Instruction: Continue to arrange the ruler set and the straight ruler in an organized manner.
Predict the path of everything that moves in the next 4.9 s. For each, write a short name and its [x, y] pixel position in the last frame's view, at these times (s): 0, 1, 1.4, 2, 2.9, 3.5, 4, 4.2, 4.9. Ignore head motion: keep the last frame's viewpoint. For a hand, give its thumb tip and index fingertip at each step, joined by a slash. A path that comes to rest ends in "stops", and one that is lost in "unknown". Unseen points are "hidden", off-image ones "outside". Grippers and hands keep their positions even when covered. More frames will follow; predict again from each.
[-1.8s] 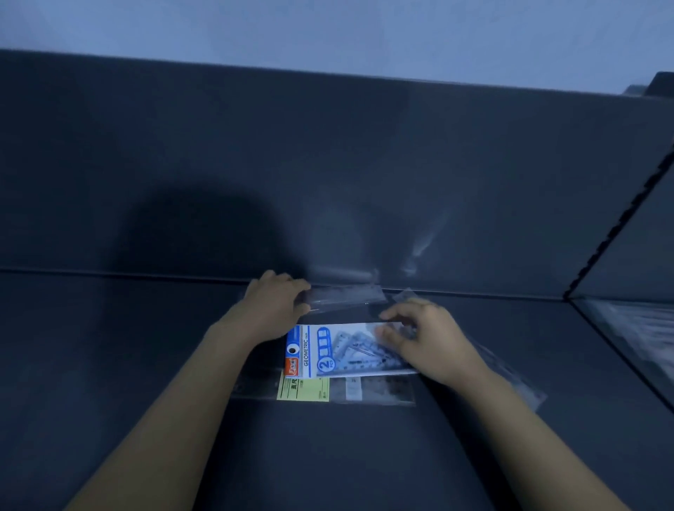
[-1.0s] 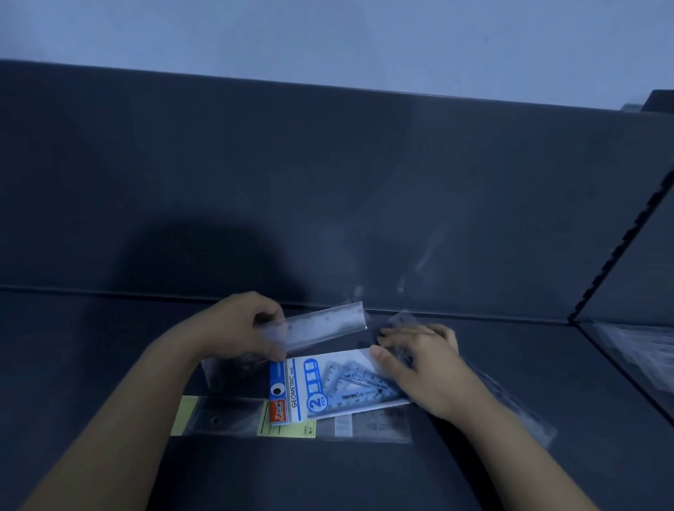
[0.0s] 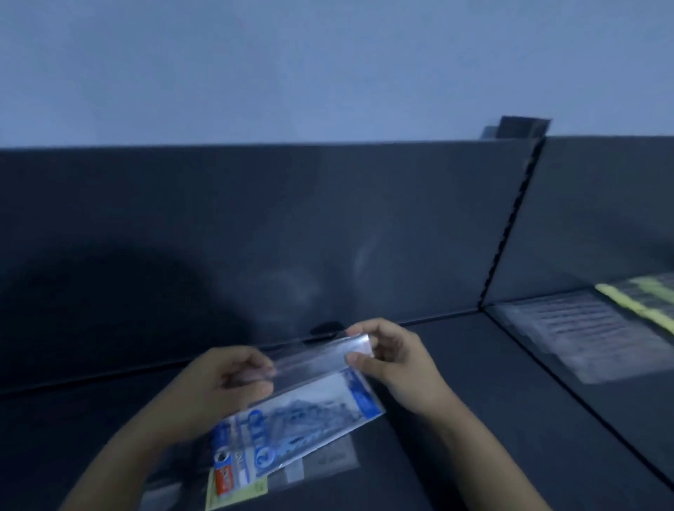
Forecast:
clear straight ruler in plastic sleeve: [302, 365] [664, 368] [653, 369] hidden hidden hidden hidden hidden hidden
clear straight ruler in plastic sleeve: hidden [248, 373] [248, 373] [248, 373] [247, 380] [245, 380] [286, 373] [307, 371] [547, 375]
left hand: [271, 389]/[273, 382] [642, 372]/[624, 355] [646, 369]/[599, 341] [489, 373]/[432, 340] [220, 411]/[220, 384] [227, 405]/[226, 403] [260, 401]/[262, 388] [271, 396]/[268, 388] [519, 373]/[520, 366]
right hand: [350, 360]/[348, 342] outside outside/[665, 331] [582, 355]/[570, 345] [345, 405]/[364, 417] [339, 429]/[344, 415] [341, 367]/[339, 345] [370, 351]/[369, 351] [633, 374]/[634, 358]

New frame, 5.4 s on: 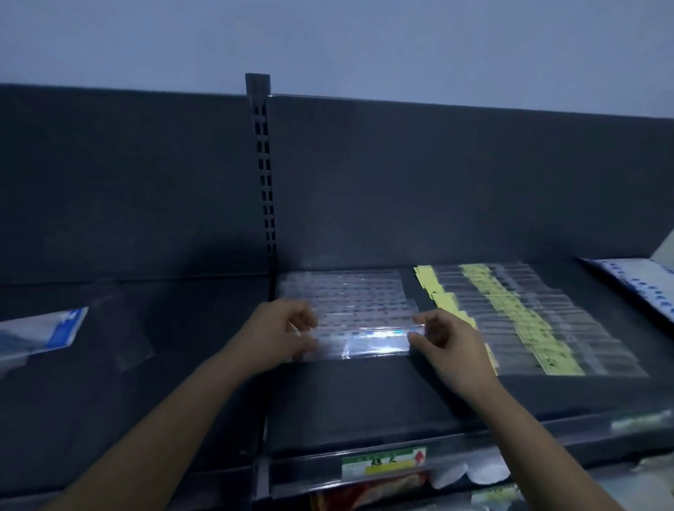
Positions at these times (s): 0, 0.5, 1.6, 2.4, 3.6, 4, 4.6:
clear straight ruler in plastic sleeve: hidden hidden outside outside outside outside [261, 294]
blue and white ruler set packet: [26, 335] [26, 335] [17, 337] [12, 351] [17, 361] [67, 343] [300, 423]
left hand: [313, 347]/[313, 334] [256, 347]/[248, 327] outside outside outside outside [214, 312]/[235, 299]
right hand: [411, 333]/[413, 324] [320, 338]/[320, 324] outside/[42, 309] outside/[15, 328] outside/[5, 339] [49, 331]/[56, 323] [286, 414]/[291, 405]

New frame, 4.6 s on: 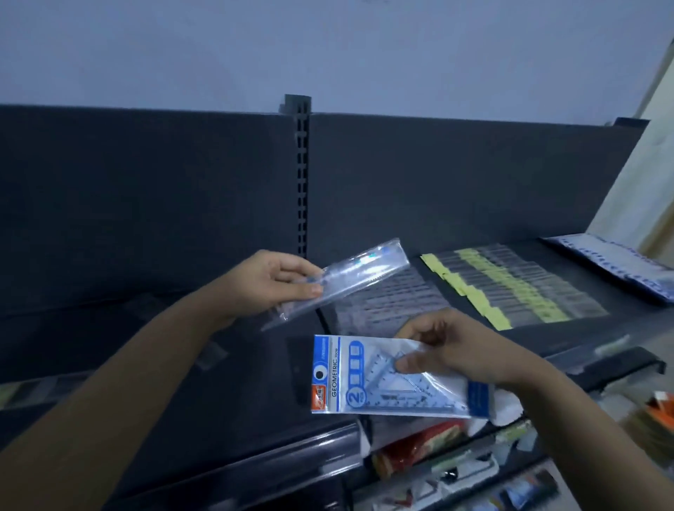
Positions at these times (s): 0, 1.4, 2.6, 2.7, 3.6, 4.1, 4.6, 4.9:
blue and white ruler set packet: [400, 376] outside [673, 284] [666, 281] [652, 277] [663, 277] [648, 282] [660, 280]
stack of blue and white ruler sets: [621, 263] [621, 263] [621, 263] [621, 263] [632, 248] [646, 249] [632, 253] [647, 251]
left hand: [321, 295]/[327, 285] outside outside/[646, 269] [671, 291]/[636, 264] [644, 279]/[588, 248] [641, 265]/[620, 250] [599, 230]/[575, 240] [603, 238]/[567, 240]
right hand: [397, 367]/[396, 361] outside outside/[654, 271] outside/[648, 269] [662, 277]/[628, 257] [655, 266]/[631, 246] [630, 244]/[606, 239] [631, 238]/[613, 226]

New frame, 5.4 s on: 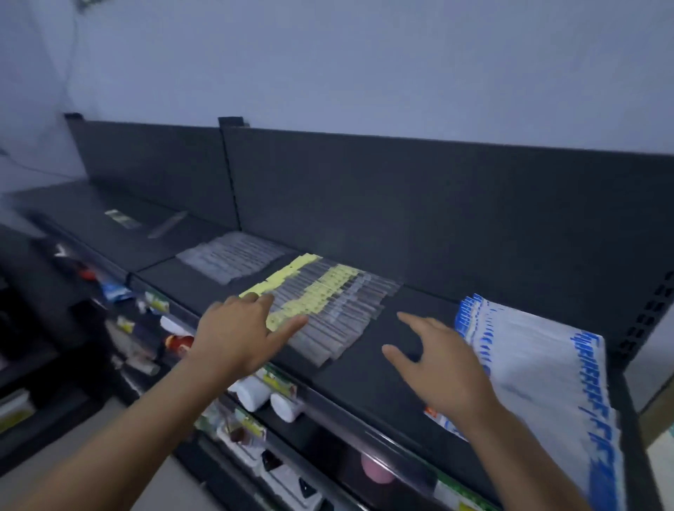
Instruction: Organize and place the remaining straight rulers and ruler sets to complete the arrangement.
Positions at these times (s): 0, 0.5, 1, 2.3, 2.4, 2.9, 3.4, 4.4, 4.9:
left hand: [305, 318]/[273, 294] [46, 262]/[38, 251] [43, 239]/[22, 242] [103, 194]/[106, 186] [111, 193]/[113, 184] [133, 191]/[139, 184] [115, 213]/[145, 193] [103, 218]/[130, 201] [116, 217]/[134, 201]
right hand: [385, 340]/[397, 303] [134, 285]/[158, 251] [94, 244]/[116, 218] [108, 195]/[129, 170] [114, 193]/[135, 169] [143, 198]/[164, 176] [134, 205]/[159, 183] [110, 217]/[141, 201] [126, 218]/[152, 205]

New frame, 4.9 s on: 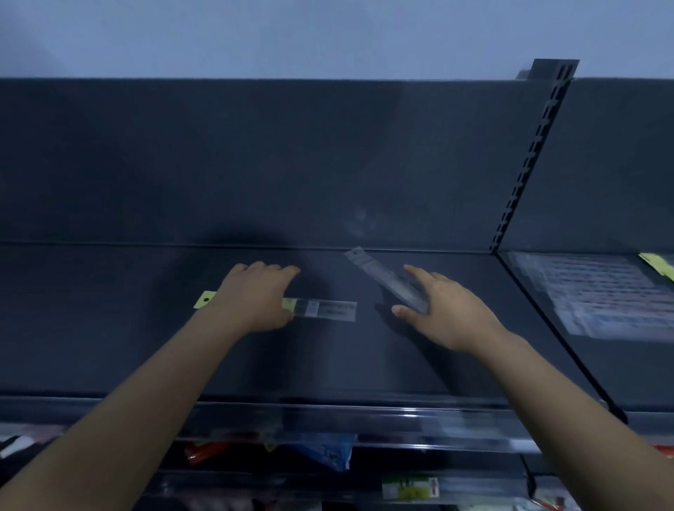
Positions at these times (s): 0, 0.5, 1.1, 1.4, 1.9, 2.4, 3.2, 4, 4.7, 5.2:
straight ruler with yellow label: [288, 306] [288, 306] [288, 306] [282, 307] [304, 291] [485, 280] outside hidden hidden hidden
clear straight ruler with hang hole: [397, 286] [389, 280] [377, 287] [372, 278] [438, 290] [566, 343] outside outside outside outside
left hand: [296, 307]/[301, 260] [273, 320]/[296, 269] [276, 327]/[283, 274] [283, 320]/[292, 289] [303, 299]/[299, 299] [475, 291]/[496, 282] outside outside outside outside
right hand: [391, 303]/[405, 258] [389, 293]/[398, 265] [391, 304]/[396, 293] [391, 283]/[386, 283] [446, 306]/[459, 296] [644, 368]/[622, 353] outside outside outside outside

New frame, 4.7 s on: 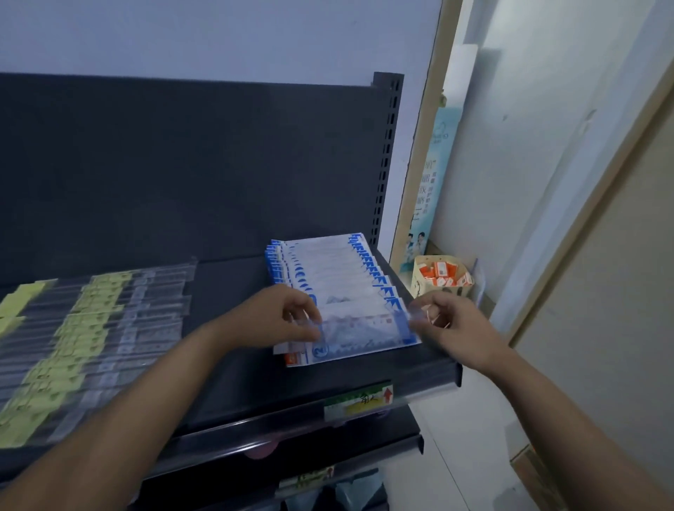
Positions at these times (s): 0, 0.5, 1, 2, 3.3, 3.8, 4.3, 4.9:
blue and white ruler set packet: [351, 340] [351, 340] [351, 340] [351, 340] [351, 340] [351, 340] [349, 331] [335, 296]
clear straight ruler with hang hole: [348, 332] [349, 320] [115, 407] outside hidden hidden hidden hidden
stack of blue and white ruler sets: [335, 284] [335, 284] [335, 284] [335, 284] [335, 284] [335, 284] [333, 285] [328, 271]
left hand: [320, 337]/[320, 325] [313, 326]/[314, 318] [42, 429]/[37, 424] outside outside [108, 398]/[122, 316] [330, 355]/[309, 275] [324, 317]/[269, 231]
right hand: [408, 317]/[406, 307] [382, 319]/[385, 310] [180, 393]/[163, 370] outside outside [173, 452]/[204, 382] [342, 366]/[365, 292] [337, 309]/[376, 228]

